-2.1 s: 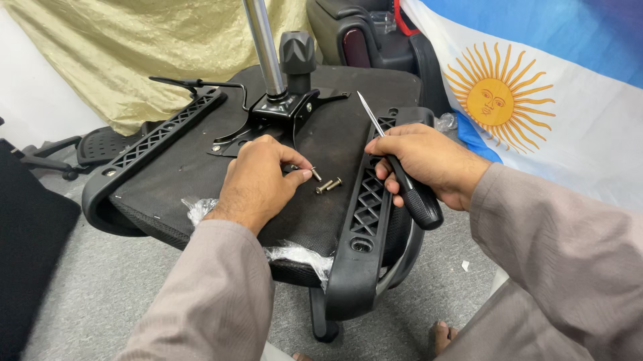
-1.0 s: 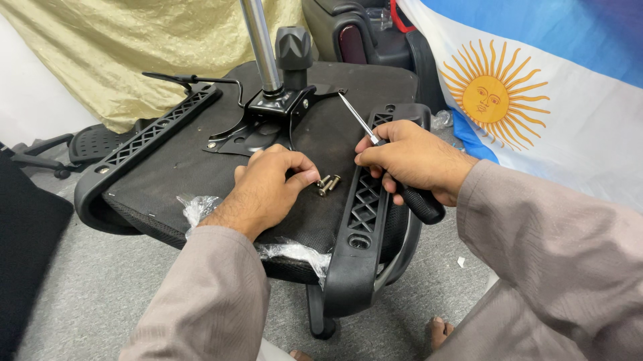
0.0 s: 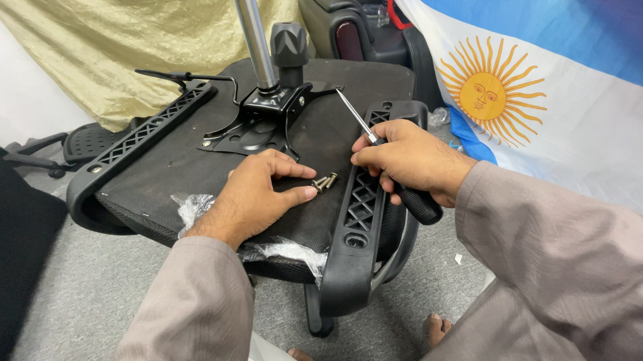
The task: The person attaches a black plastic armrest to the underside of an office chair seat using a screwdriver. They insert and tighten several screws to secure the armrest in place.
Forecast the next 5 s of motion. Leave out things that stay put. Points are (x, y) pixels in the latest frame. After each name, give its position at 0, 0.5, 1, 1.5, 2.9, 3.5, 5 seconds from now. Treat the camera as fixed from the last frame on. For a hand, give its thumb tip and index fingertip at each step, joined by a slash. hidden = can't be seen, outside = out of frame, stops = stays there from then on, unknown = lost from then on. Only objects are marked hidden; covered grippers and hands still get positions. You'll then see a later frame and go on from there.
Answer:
black-handled flathead screwdriver: (385, 153) (384, 153) (386, 154) (386, 155) (393, 157) hidden (515, 249)
silver screw: (320, 180) (320, 180) (320, 178) (322, 173) (314, 154) (326, 157) (326, 157)
left hand: (314, 195)/(314, 175) (316, 188)/(312, 168) (344, 187)/(327, 175) (322, 182)/(316, 171) (312, 166)/(310, 146) (426, 243)/(420, 202) (540, 255)/(500, 243)
right hand: (356, 158)/(355, 157) (354, 160)/(354, 157) (357, 159)/(356, 157) (356, 159)/(356, 158) (364, 151)/(364, 154) (404, 226)/(402, 226) (510, 244)/(504, 240)

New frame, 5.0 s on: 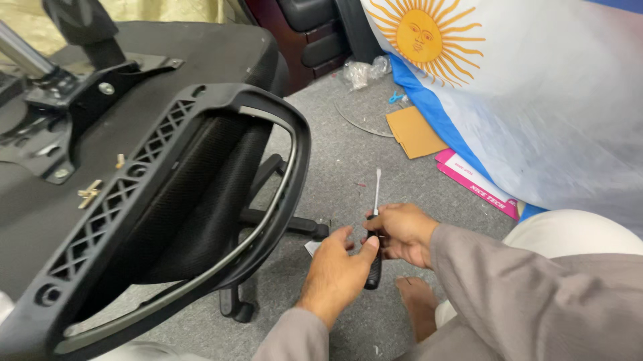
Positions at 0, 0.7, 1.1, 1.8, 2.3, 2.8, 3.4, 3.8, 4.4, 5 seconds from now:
black-handled flathead screwdriver: (375, 227) (379, 231) (385, 241) (382, 244) (381, 248) (389, 234) (364, 238) (335, 240) (303, 240) (291, 229)
black plastic lattice armrest: (126, 196) (126, 196) (126, 196) (126, 196) (126, 196) (126, 196) (126, 196) (126, 196) (233, 189) (220, 182)
black office chair seat with metal post: (90, 150) (90, 150) (90, 150) (90, 150) (90, 150) (90, 150) (90, 150) (90, 150) (208, 148) (184, 147)
left hand: (373, 239)/(346, 227) (362, 241)/(356, 235) (353, 243)/(338, 234) (352, 227)/(335, 209) (348, 236)/(345, 235) (368, 237)/(364, 236) (335, 242)/(308, 240) (270, 232)/(293, 250) (180, 250)/(198, 241) (183, 254)/(199, 246)
right hand: (367, 223)/(367, 218) (377, 238)/(374, 235) (382, 244)/(378, 237) (380, 248)/(377, 245) (377, 251)/(378, 247) (369, 226)/(374, 238) (342, 235)/(344, 240) (310, 230)/(317, 237) (266, 216)/(287, 230) (259, 221)/(271, 227)

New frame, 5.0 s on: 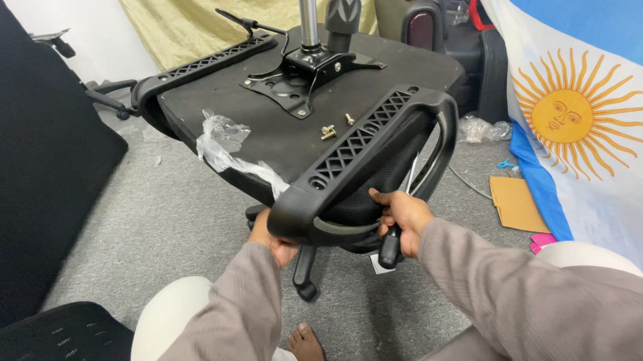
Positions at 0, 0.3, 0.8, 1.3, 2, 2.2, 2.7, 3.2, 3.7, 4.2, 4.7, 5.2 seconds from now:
black-handled flathead screwdriver: (402, 209) (411, 203) (432, 168) (386, 58) (386, 46) (377, 77) (374, 81) (386, 80) (404, 79) (396, 91) stops
black plastic lattice armrest: (362, 145) (372, 147) (371, 132) (359, 136) stops
black office chair seat with metal post: (309, 110) (304, 108) (304, 91) stops
silver screw: (329, 135) (329, 135) (329, 135) (329, 135) (329, 135) (329, 135) (329, 135) (332, 122) (329, 119) (323, 114) (335, 115) (337, 120)
silver screw: hidden hidden hidden (297, 94) (348, 106) stops
left hand: (290, 202)/(302, 201) (293, 200)/(304, 202) (236, 191)/(248, 192) (317, 84)/(305, 66) (334, 98)/(330, 91) (344, 99)/(336, 91) (317, 116)/(328, 93) (336, 127)/(329, 117) (321, 119)/(322, 110) (319, 121)/(316, 105) (339, 127)/(337, 99) (334, 121)/(336, 108)
right hand: (372, 193)/(383, 202) (379, 189)/(390, 197) (412, 158)/(413, 161) (372, 71)/(364, 66) (359, 47)/(360, 53) (364, 68)/(352, 67) (365, 59)/(351, 73) (382, 86)/(372, 91) (379, 87)/(378, 84) (375, 92)/(373, 92) (377, 91)/(373, 94) (381, 94)/(372, 93)

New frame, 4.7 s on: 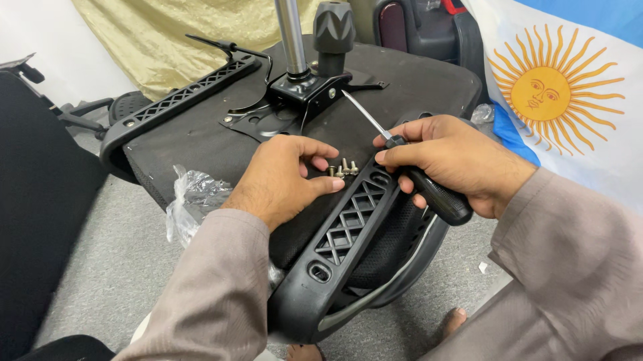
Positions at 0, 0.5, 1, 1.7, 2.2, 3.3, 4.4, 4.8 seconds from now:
black-handled flathead screwdriver: (403, 153) (404, 152) (374, 169) (385, 185) (384, 190) (377, 185) (322, 232) (323, 228)
silver screw: (333, 171) (336, 176) (319, 193) (341, 198) (339, 209) (333, 202) (313, 264) (311, 267)
left hand: (336, 190)/(334, 157) (331, 183)/(334, 166) (328, 209)/(324, 178) (327, 325)/(299, 237) (341, 326)/(306, 241) (328, 306)/(308, 240) stops
right hand: (378, 155)/(374, 155) (383, 158)/(373, 152) (329, 180)/(334, 194) (348, 197)/(347, 192) (349, 208)/(350, 202) (341, 201)/(342, 197) (315, 278)/(305, 257) (311, 274)/(300, 258)

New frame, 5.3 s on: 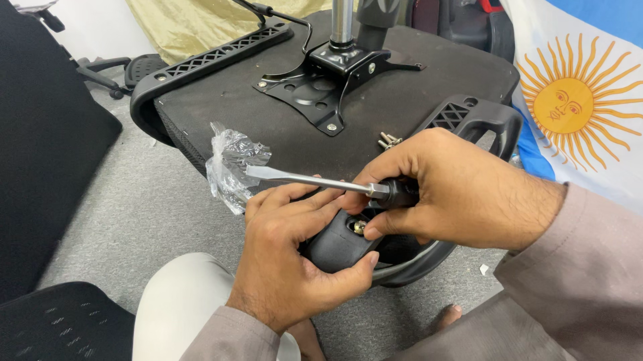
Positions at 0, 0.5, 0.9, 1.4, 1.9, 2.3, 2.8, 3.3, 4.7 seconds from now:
black-handled flathead screwdriver: (372, 191) (366, 202) (367, 208) (369, 209) (371, 205) (370, 211) (394, 186) (495, 134) (458, 125)
left hand: (364, 265)/(349, 205) (365, 265)/(353, 213) (367, 263)/(354, 206) (367, 261)/(350, 205) (366, 260)/(355, 211) (365, 260)/(350, 208) (365, 258)/(348, 203) (404, 234)/(368, 175) (388, 159)/(390, 145)
right hand: (358, 238)/(340, 212) (359, 235)/(358, 220) (362, 234)/(359, 222) (359, 236)/(352, 224) (355, 234)/(356, 223) (361, 240)/(360, 229) (370, 210)/(375, 187) (450, 154)/(460, 121) (426, 143)/(426, 132)

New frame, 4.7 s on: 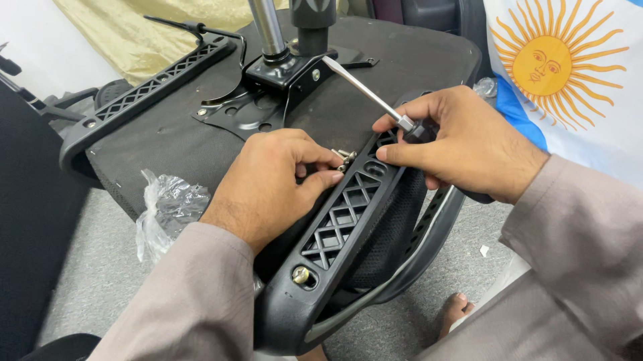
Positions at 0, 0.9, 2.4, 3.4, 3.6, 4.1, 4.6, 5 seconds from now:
black-handled flathead screwdriver: (410, 127) (425, 121) (392, 130) (384, 141) (386, 142) (394, 144) (387, 147) (386, 149)
silver screw: (341, 166) (384, 144) (377, 172) (374, 175) (377, 174) (376, 175) stops
left hand: (338, 178)/(340, 162) (387, 174)/(363, 150) (378, 227)/(361, 162) (376, 227)/(355, 165) (376, 226)/(355, 165) (376, 225)/(355, 165) (378, 228)/(354, 166) (382, 228)/(353, 174)
right hand: (378, 154)/(379, 139) (388, 149)/(382, 143) (378, 184)/(382, 171) (380, 180)/(382, 172) (375, 174)/(368, 164) (386, 177)/(380, 168) (377, 181)/(364, 176) (368, 184)/(361, 175)

